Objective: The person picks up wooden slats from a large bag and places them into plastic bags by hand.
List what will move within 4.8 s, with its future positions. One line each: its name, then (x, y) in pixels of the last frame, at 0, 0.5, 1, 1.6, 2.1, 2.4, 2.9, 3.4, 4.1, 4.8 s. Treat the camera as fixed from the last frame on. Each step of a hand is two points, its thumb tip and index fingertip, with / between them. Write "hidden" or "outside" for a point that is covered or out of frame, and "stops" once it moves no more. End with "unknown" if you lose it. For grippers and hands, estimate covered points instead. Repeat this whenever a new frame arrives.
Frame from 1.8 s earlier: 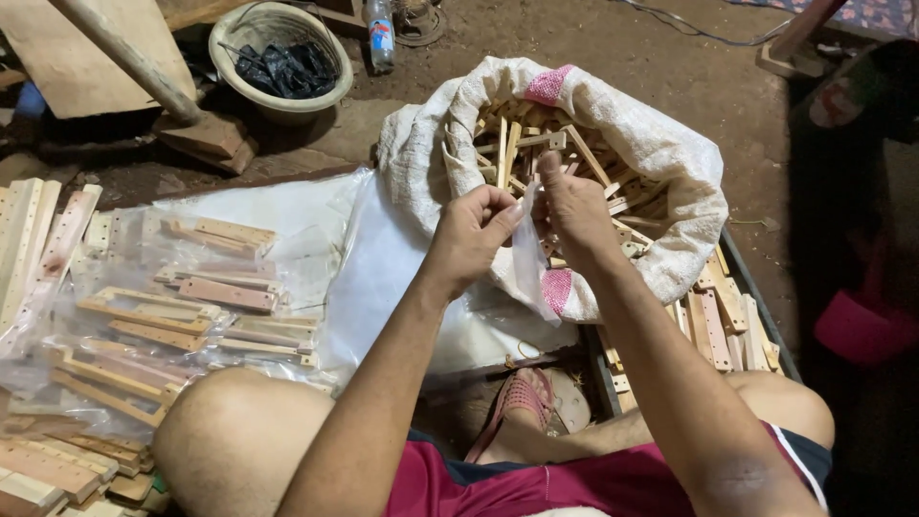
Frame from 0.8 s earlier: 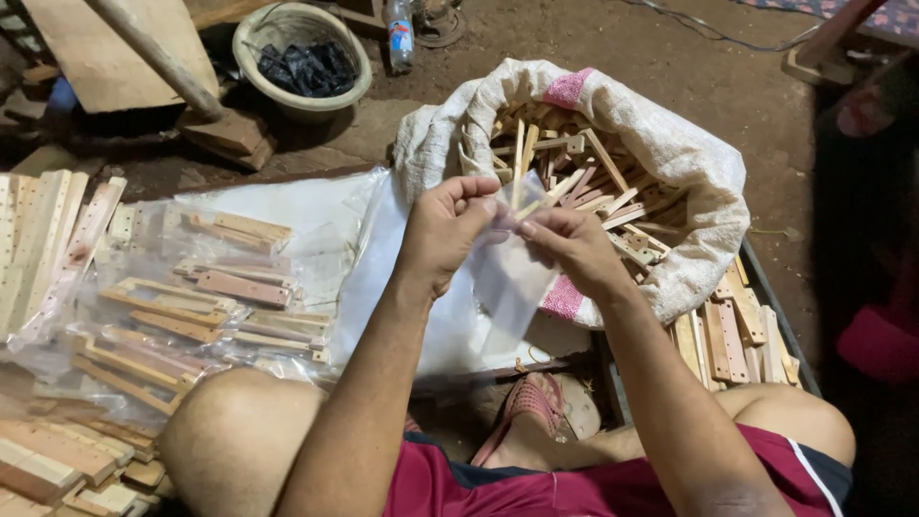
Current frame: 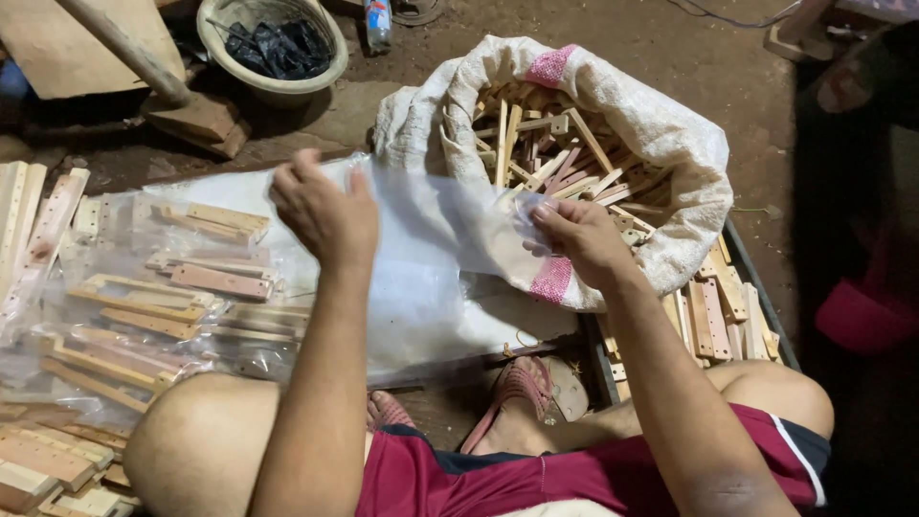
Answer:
clear plastic bag: (452, 223) (488, 261) (501, 267) (580, 299) (627, 326) (618, 318) (622, 295) (619, 272) (620, 258) (630, 312)
pale flat wooden slat: hidden hidden hidden hidden (674, 306) (721, 287) (702, 227) (659, 226) hidden hidden
left hand: (370, 177)/(331, 164) (474, 219)/(479, 208) (509, 214)/(507, 216) (600, 245)/(593, 248) (644, 287)/(635, 289) (633, 278)/(627, 280) (660, 233)/(657, 236) (642, 215)/(642, 219) (625, 239)/(610, 225) (654, 267)/(647, 264)
right hand: (539, 209)/(536, 219) (512, 220)/(536, 240) (534, 230)/(557, 242) (702, 240)/(698, 247) (650, 318)/(677, 325) (722, 288)/(723, 295) (696, 233)/(695, 231) (653, 248)/(664, 257) (644, 220)/(644, 226) (657, 316)/(670, 318)

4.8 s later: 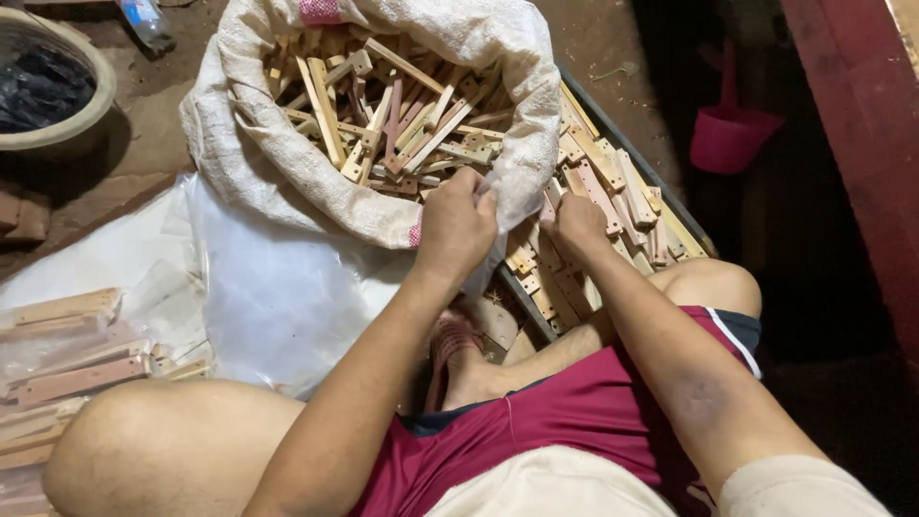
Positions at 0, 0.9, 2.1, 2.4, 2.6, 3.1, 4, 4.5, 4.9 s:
clear plastic bag: (490, 254) (486, 248) (468, 107) (456, 122) (469, 125) (456, 146) (295, 263) (294, 242) (312, 230)
pale flat wooden slat: hidden hidden (385, 133) (368, 172) (404, 164) (396, 199) hidden hidden hidden
pinkish flat wooden slat: (553, 210) (521, 179) (399, 161) (380, 210) (423, 196) (409, 226) hidden hidden hidden
long narrow wooden slat with holes: hidden hidden hidden hidden hidden hidden hidden (387, 183) (445, 87)
left hand: (494, 199)/(488, 197) (487, 165)/(489, 183) (312, 141)/(311, 128) (271, 135)/(286, 123) (321, 152)/(342, 138) (351, 177)/(361, 187) (243, 240)/(247, 239) (262, 227)/(265, 224) (280, 212)/(287, 222)
right hand: (545, 224)/(559, 221) (505, 194)/(517, 203) (550, 35)/outside (533, 36)/(531, 13) (526, 38)/(526, 12) (477, 67)/(471, 66) (281, 220)/(289, 207) (385, 169)/(399, 166) (504, 58)/(502, 103)

